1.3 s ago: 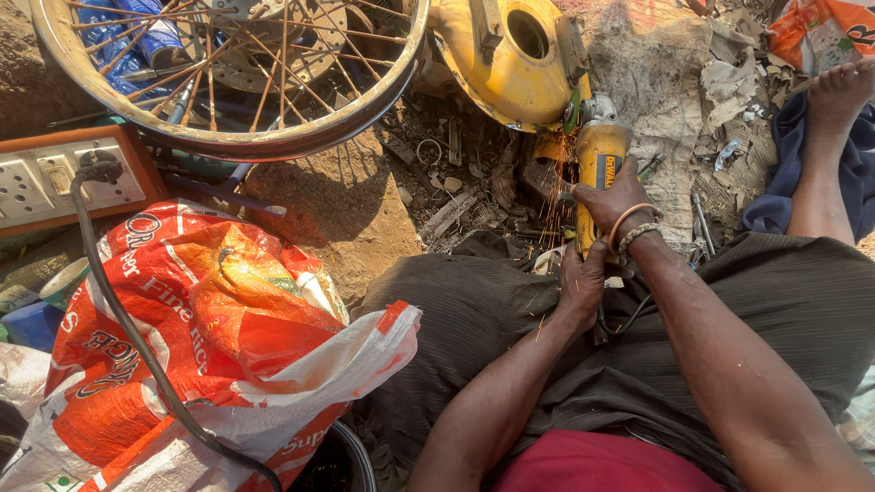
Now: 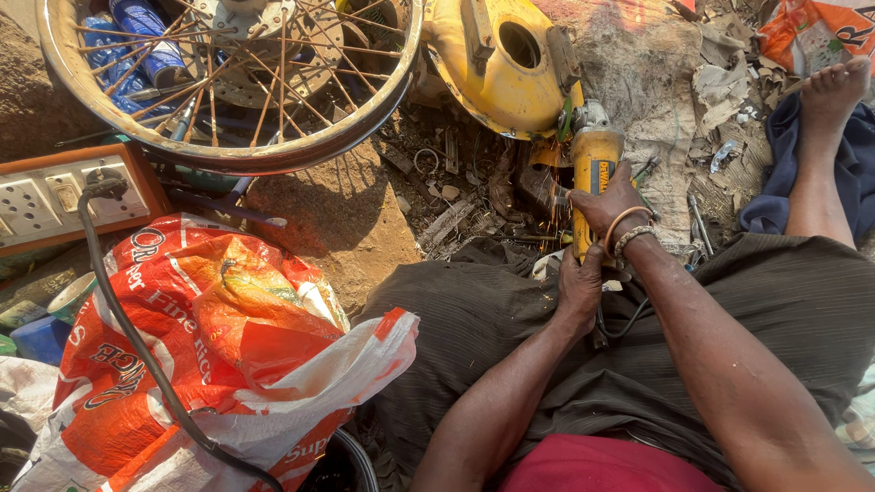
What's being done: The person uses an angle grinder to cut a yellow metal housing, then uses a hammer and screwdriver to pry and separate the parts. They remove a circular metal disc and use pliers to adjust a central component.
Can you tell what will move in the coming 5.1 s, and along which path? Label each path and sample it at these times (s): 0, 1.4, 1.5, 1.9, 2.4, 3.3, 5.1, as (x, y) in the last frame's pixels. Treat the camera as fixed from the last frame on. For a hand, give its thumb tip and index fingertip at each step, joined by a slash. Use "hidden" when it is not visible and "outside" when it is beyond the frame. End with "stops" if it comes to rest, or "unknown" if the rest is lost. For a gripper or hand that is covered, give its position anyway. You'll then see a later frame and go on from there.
yellow angle grinder: (595, 175) (594, 174) (594, 174) (594, 174) (594, 174) (757, 155) hidden
left hand: (598, 243)/(601, 243) (596, 244)/(602, 244) (596, 243)/(600, 244) (597, 243)/(603, 242) (596, 244)/(602, 243) (658, 263)/(651, 248) (447, 262)/(437, 274)
right hand: (569, 194)/(615, 169) (566, 195)/(612, 170) (568, 196)/(611, 172) (567, 195)/(614, 168) (566, 197)/(615, 167) (720, 173)/(723, 158) unknown

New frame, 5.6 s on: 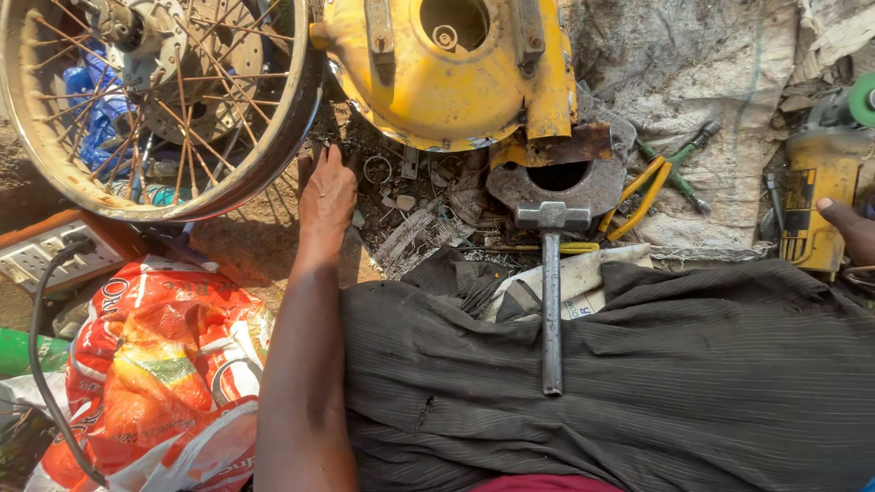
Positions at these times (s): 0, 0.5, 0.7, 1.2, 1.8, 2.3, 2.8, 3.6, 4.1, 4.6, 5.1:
steel hammer: (551, 287) (551, 287) (551, 287) (555, 286) (589, 297) (588, 296) (583, 299) (581, 312) stops
flat metal chisel: (308, 164) (303, 167) (311, 161) (384, 167) (565, 143) (535, 149) (570, 165) (590, 143) (581, 141) (580, 142) (575, 138)
left hand: (341, 175)/(349, 161) (342, 176)/(347, 173) (348, 167)/(350, 168) (412, 192)/(404, 181) (571, 148)/(589, 114) (592, 158)/(583, 146) (586, 171)/(588, 153) (669, 166)/(659, 149) (663, 163)/(657, 146) (663, 163)/(658, 143) (661, 158)/(657, 137)
right hand: (796, 181)/(790, 184) (724, 229)/(740, 192) (577, 310)/(592, 267) (540, 299)/(575, 258) (570, 284)/(569, 271) (574, 293)/(574, 278) (566, 297)/(569, 279) (563, 307)/(564, 288) (570, 311)/(570, 291) stops

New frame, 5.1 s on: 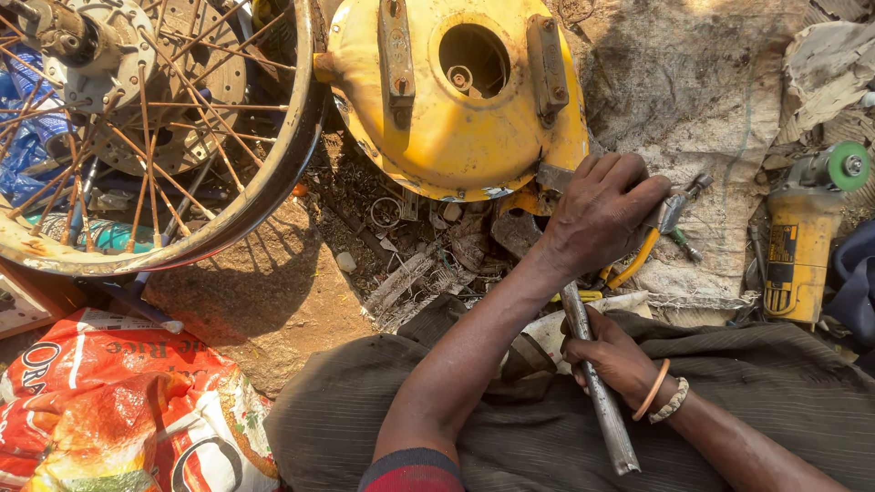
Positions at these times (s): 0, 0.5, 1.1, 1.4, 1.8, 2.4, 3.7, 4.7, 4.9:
steel hammer: (587, 358) (588, 357) (588, 356) (589, 357) (634, 351) (673, 341) (624, 354) (546, 354) (541, 356)
flat metal chisel: (602, 195) (603, 197) (603, 195) (602, 195) (607, 193) (616, 208) (381, 240) (374, 215) (471, 166)
left hand: (666, 210)/(663, 190) (667, 210)/(665, 188) (665, 205)/(665, 185) (665, 202)/(665, 184) (662, 192)/(653, 179) (677, 215)/(668, 197) (389, 244)/(375, 239) (405, 212)/(383, 217) (496, 150)/(484, 175)
right hand: (566, 351)/(563, 330) (569, 353)/(566, 331) (568, 350)/(565, 331) (568, 350)/(565, 330) (612, 311)/(601, 320) (648, 337)/(657, 338) (592, 325)/(600, 323) (517, 332)/(525, 331) (512, 334)/(520, 333)

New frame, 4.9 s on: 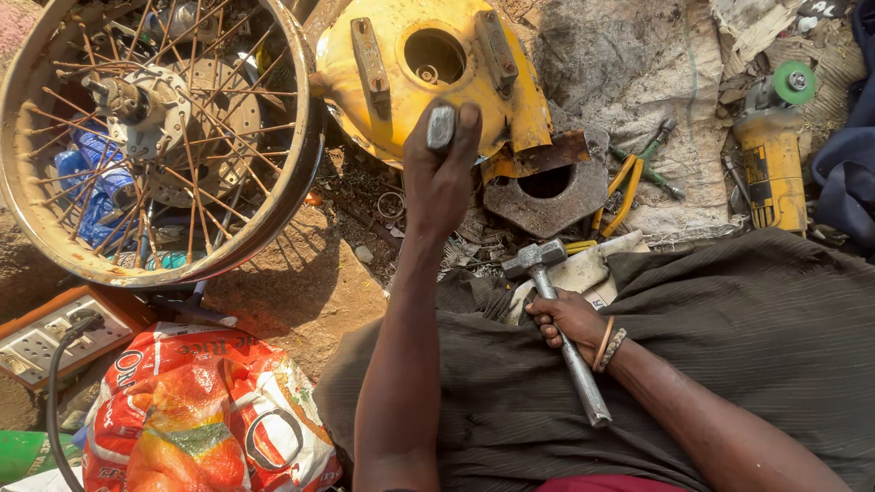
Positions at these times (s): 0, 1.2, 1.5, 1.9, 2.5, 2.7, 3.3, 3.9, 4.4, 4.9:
steel hammer: (561, 323) (548, 326) (552, 322) (553, 323) (531, 327) (526, 330) (527, 326) (525, 310) (516, 315) (516, 327)
flat metal chisel: (440, 130) (405, 144) (399, 208) (394, 220) (383, 246) stops
yellow housing cover: (427, 75) (427, 75) (427, 75) (427, 75) (421, 87) (445, 98) (383, 25) (445, 159) outside hidden
left hand: (466, 125)/(464, 151) (422, 159)/(416, 173) (409, 216)/(386, 219) (383, 170)/(345, 153) (357, 95)/(337, 54) (366, 110)/(330, 75) outside (373, 66)/(351, 39) outside unknown
right hand: (529, 307)/(537, 305) (519, 310)/(523, 310) (520, 306)/(524, 305) (518, 304)/(524, 303) (497, 310)/(502, 311) (492, 314)/(497, 314) (496, 311)/(501, 313) (493, 289)/(496, 295) (485, 290)/(487, 297) (485, 303)/(487, 313)

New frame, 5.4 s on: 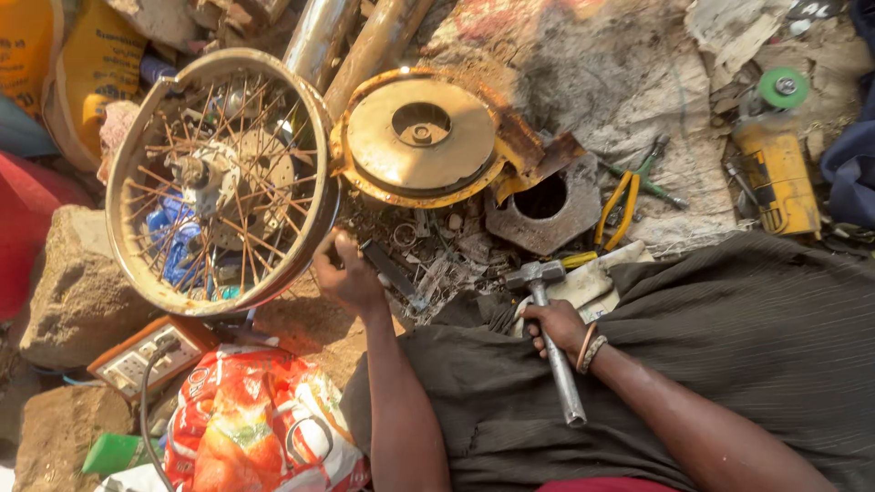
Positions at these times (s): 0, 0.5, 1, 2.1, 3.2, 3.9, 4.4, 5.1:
steel hammer: (551, 335) (556, 339) (565, 350) stops
rusty yellow housing base with impeller disc: (421, 137) (421, 137) (421, 137) (431, 143) (475, 190) (491, 174) (519, 166) (521, 146)
left hand: (342, 237)/(339, 236) (371, 203)/(390, 221) (350, 211)/(363, 219) (356, 220)/(368, 203) (397, 201)/(392, 206) (419, 211)/(412, 212) (427, 197)/(438, 195) (400, 221)/(403, 201)
right hand: (524, 311)/(525, 319) (534, 316)/(538, 324) (571, 240)/(594, 240) (518, 50)/(533, 99) (617, 208)/(642, 138) (703, 128)/(717, 124) (740, 118)/(739, 119) (761, 93)/(756, 96)

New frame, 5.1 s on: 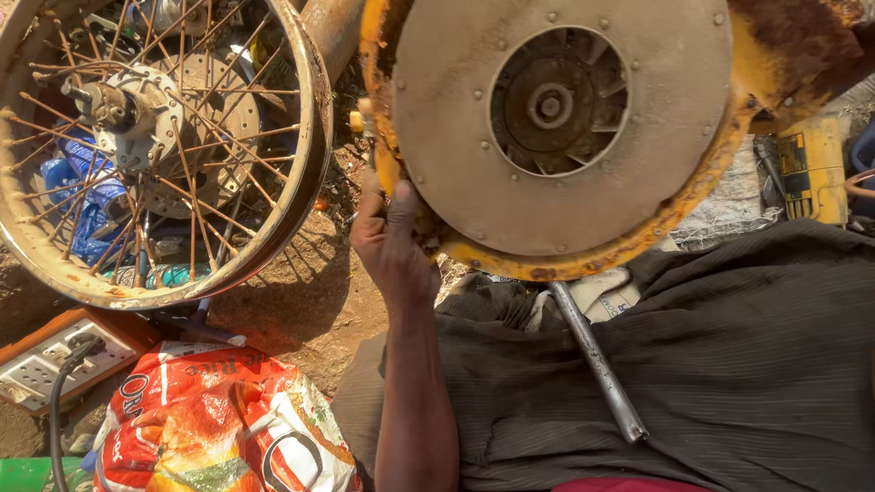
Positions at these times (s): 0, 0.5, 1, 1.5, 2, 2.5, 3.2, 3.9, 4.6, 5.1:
rusty yellow housing base with impeller disc: (558, 107) (566, 158) (556, 156) (577, 157) (574, 160) (574, 160) (574, 160) (575, 154) (580, 153) (590, 149)
green three-way socket wrench: (674, 158) (674, 158) (674, 158) (674, 158) (674, 158) (732, 138) (825, 106) (680, 139) (614, 118) (631, 110)
left hand: (409, 192)/(410, 167) (445, 207)/(445, 213) (433, 184)/(432, 202) (413, 180)/(425, 197) (355, 184)/(357, 188) (341, 205)/(350, 205) (364, 182)/(374, 188) (440, 166)/(438, 175) (492, 181)/(454, 167) (527, 192)/(470, 179)
right hand: (805, 68)/(795, 70) (793, 80)/(793, 78) (610, 213)/(631, 152) (532, 261)/(544, 203) (849, 243)/(860, 209) (641, 185)/(639, 166) (850, 119)/(849, 106) (650, 147)/(647, 140) (592, 135)/(616, 141) (601, 132)/(624, 117)

